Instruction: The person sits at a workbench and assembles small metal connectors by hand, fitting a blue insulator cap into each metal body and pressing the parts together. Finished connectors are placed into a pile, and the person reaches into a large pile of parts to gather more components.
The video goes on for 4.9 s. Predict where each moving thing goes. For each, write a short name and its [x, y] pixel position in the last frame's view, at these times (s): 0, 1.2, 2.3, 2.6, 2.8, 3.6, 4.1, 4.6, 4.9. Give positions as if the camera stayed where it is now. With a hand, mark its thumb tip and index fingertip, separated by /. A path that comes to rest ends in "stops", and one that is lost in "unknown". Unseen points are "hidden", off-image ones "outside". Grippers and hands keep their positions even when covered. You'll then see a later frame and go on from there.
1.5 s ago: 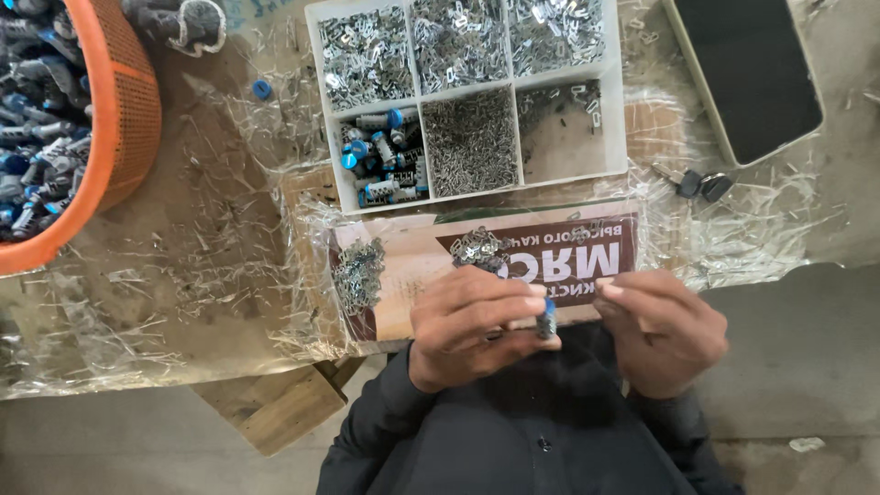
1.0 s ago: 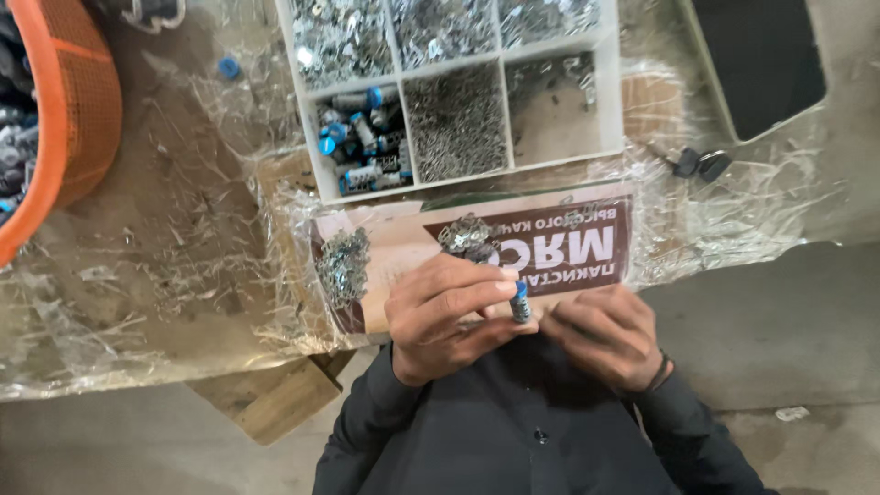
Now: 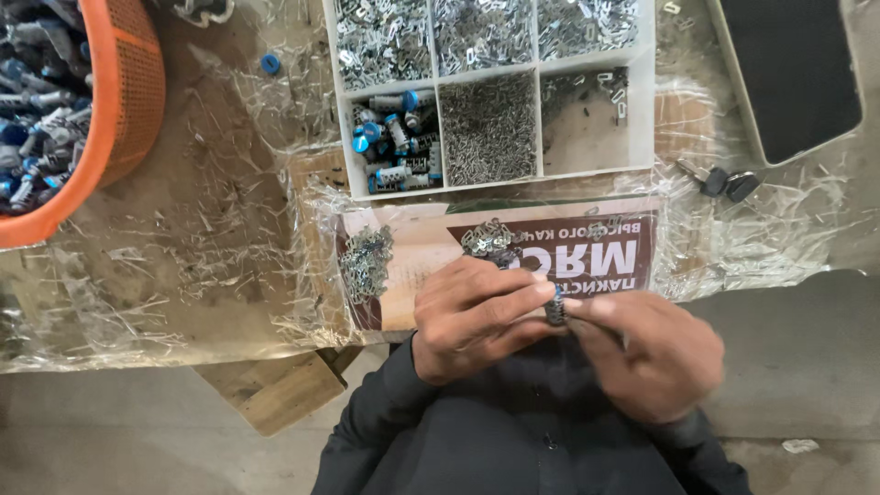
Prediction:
metal lock cylinder with blue cap: [554, 307] [537, 266] [555, 272] [552, 269] [551, 265] [551, 277] [554, 277] [840, 252] outside
black-headed keys on a ring: [725, 183] [710, 379] [560, 291] [555, 287] [552, 283] [560, 292] [660, 285] outside outside
left hand: [550, 325]/[545, 287] [526, 294]/[554, 262] [545, 287]/[546, 270] [538, 286]/[544, 266] [532, 284]/[540, 262] [525, 300]/[540, 270] [530, 298]/[546, 275] [775, 257]/[820, 230] [859, 181]/[853, 175]
right hand: [587, 313]/[607, 294] [712, 373]/[725, 319] [569, 297]/[578, 292] [568, 293]/[569, 288] [564, 289]/[565, 285] [554, 288]/[565, 286] [623, 290]/[640, 278] [819, 259]/[853, 255] outside

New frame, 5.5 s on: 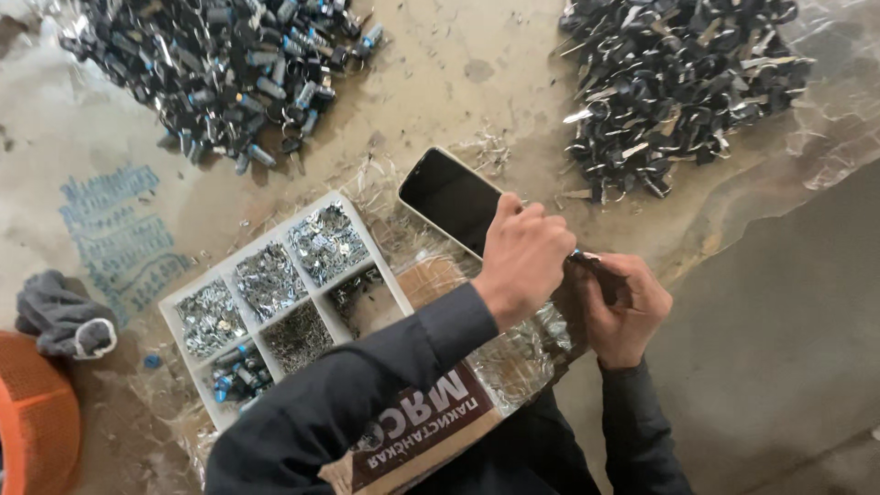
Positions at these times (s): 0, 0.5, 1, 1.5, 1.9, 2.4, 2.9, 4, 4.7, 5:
left hand: [555, 255]/[557, 260] [550, 249]/[557, 251] [550, 244]/[553, 242] [553, 248]/[555, 246] [548, 254]/[554, 259] [550, 250]/[556, 255] [555, 243]/[557, 247] [555, 244]/[561, 242] [548, 251]/[549, 250] [553, 250]/[552, 249]
right hand: [585, 268]/[598, 257] [573, 262]/[587, 252] [575, 257]/[581, 246] [577, 265]/[582, 257] [585, 272]/[598, 263] [582, 269]/[594, 259] stops

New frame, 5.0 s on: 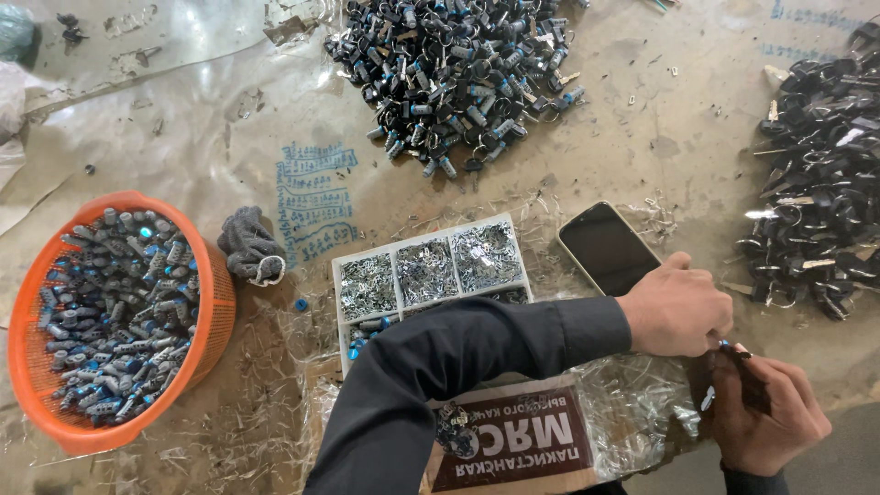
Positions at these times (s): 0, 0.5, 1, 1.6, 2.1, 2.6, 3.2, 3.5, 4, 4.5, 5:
metal lock cylinder with blue cap: [720, 344] [721, 343] [719, 341] [720, 348] [718, 349] [716, 351] [767, 380] [726, 418] [581, 434] [480, 464] [450, 488]
black-headed keys on a ring: [743, 366] [743, 365] [740, 361] [740, 377] [733, 394] [774, 407] [783, 412] [750, 427] [634, 425] [531, 439] [508, 457]
left hand: [701, 344]/[700, 342] [699, 340]/[706, 340] [703, 338]/[715, 335] [701, 347]/[703, 341] [687, 346]/[697, 350] [687, 359]/[681, 355] [738, 378]/[734, 369] [700, 433]/[711, 409] [549, 445]/[571, 424] [479, 482]/[466, 439] outside/[446, 474]
right hand: [728, 367]/[743, 363] [726, 367]/[742, 363] [726, 362]/[741, 364] [720, 365]/[735, 360] [717, 379]/[731, 367] [791, 410]/[786, 384] [800, 417]/[792, 388] [757, 435]/[775, 419] [635, 427]/[639, 410] [523, 456]/[525, 436] [509, 443]/[502, 433]

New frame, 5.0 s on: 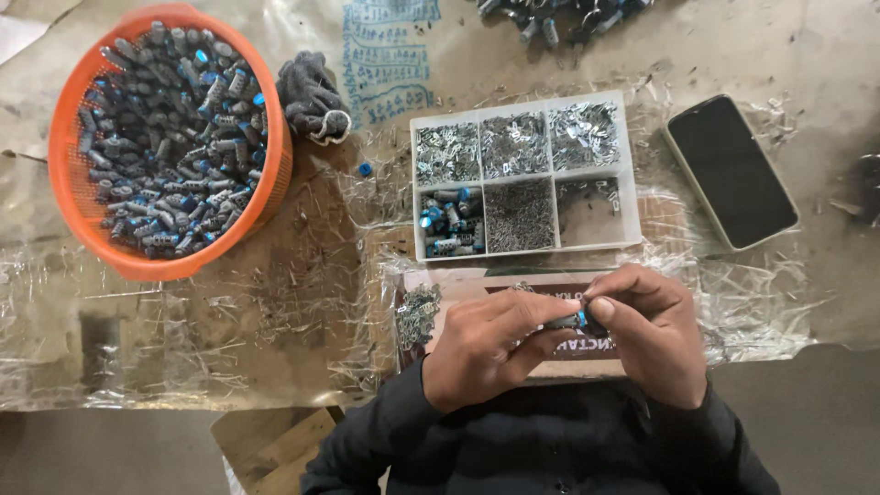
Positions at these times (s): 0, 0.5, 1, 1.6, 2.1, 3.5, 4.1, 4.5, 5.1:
metal lock cylinder with blue cap: [568, 320] [564, 325] [563, 331] [555, 319] [554, 333] [588, 327] [589, 337] [588, 336] [548, 325]
black-headed keys on a ring: [595, 319] [589, 327] [589, 332] [585, 328] [583, 336] [765, 277] stops
left hand: [568, 340]/[571, 304] [548, 343]/[565, 306] [543, 340]/[561, 317] [550, 349]/[548, 300] [552, 349]/[549, 306] [582, 335]/[586, 314] [586, 349]/[588, 305] [581, 351]/[581, 304] [544, 339]/[534, 300]
right hand: [600, 305]/[593, 296] [595, 325]/[591, 308] [595, 334]/[596, 313] [589, 331]/[591, 310] [581, 351]/[588, 331] [772, 275]/[789, 274] [603, 354]/[604, 324] [602, 358]/[593, 334] [593, 361]/[596, 344]

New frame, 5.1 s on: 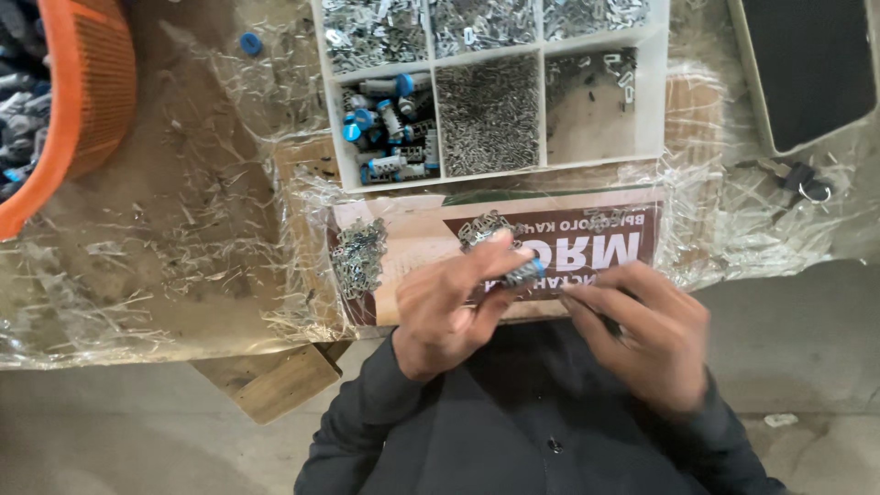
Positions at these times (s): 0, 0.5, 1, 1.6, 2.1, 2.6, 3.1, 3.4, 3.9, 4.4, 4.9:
metal lock cylinder with blue cap: [523, 272] [552, 290] [550, 286] [536, 273] [575, 285] [523, 309] [472, 334] [469, 320] [529, 331] [528, 330] [515, 323]
left hand: [516, 284]/[505, 245] [536, 297]/[540, 263] [538, 297]/[530, 245] [527, 283]/[511, 229] [559, 298]/[561, 254] [566, 353]/[587, 319] [489, 366]/[465, 311] [487, 355]/[458, 299] [538, 365]/[524, 312] [539, 358]/[529, 307] [532, 350]/[512, 300]
right hand: [575, 299]/[581, 283] [564, 316]/[555, 290] [602, 312]/[615, 305] [788, 208]/[846, 185] [799, 221]/[839, 199] [592, 334]/[595, 310] [535, 308]/[552, 288] [514, 324]/[524, 261] [587, 323]/[600, 320] [558, 330]/[565, 322] [576, 290]/[590, 285]

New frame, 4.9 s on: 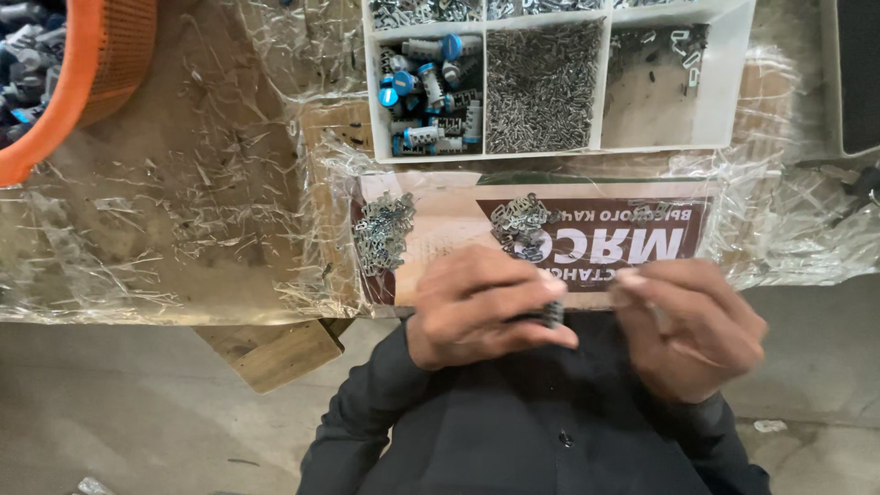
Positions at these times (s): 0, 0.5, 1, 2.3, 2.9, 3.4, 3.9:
metal lock cylinder with blue cap: [551, 313] [527, 295] [573, 322] [564, 328] [512, 297] [554, 316] [552, 314]
left hand: [566, 343]/[553, 289] [542, 331]/[518, 275] [580, 358]/[573, 300] [566, 357]/[566, 313] [528, 336]/[506, 278] [559, 347]/[554, 298] [562, 349]/[552, 296]
right hand: [612, 283]/[632, 279] [571, 328]/[553, 309] [613, 312]/[630, 311] [584, 328]/[596, 288] [538, 311]/[549, 265] [587, 321]/[607, 317] [603, 337]/[600, 319]

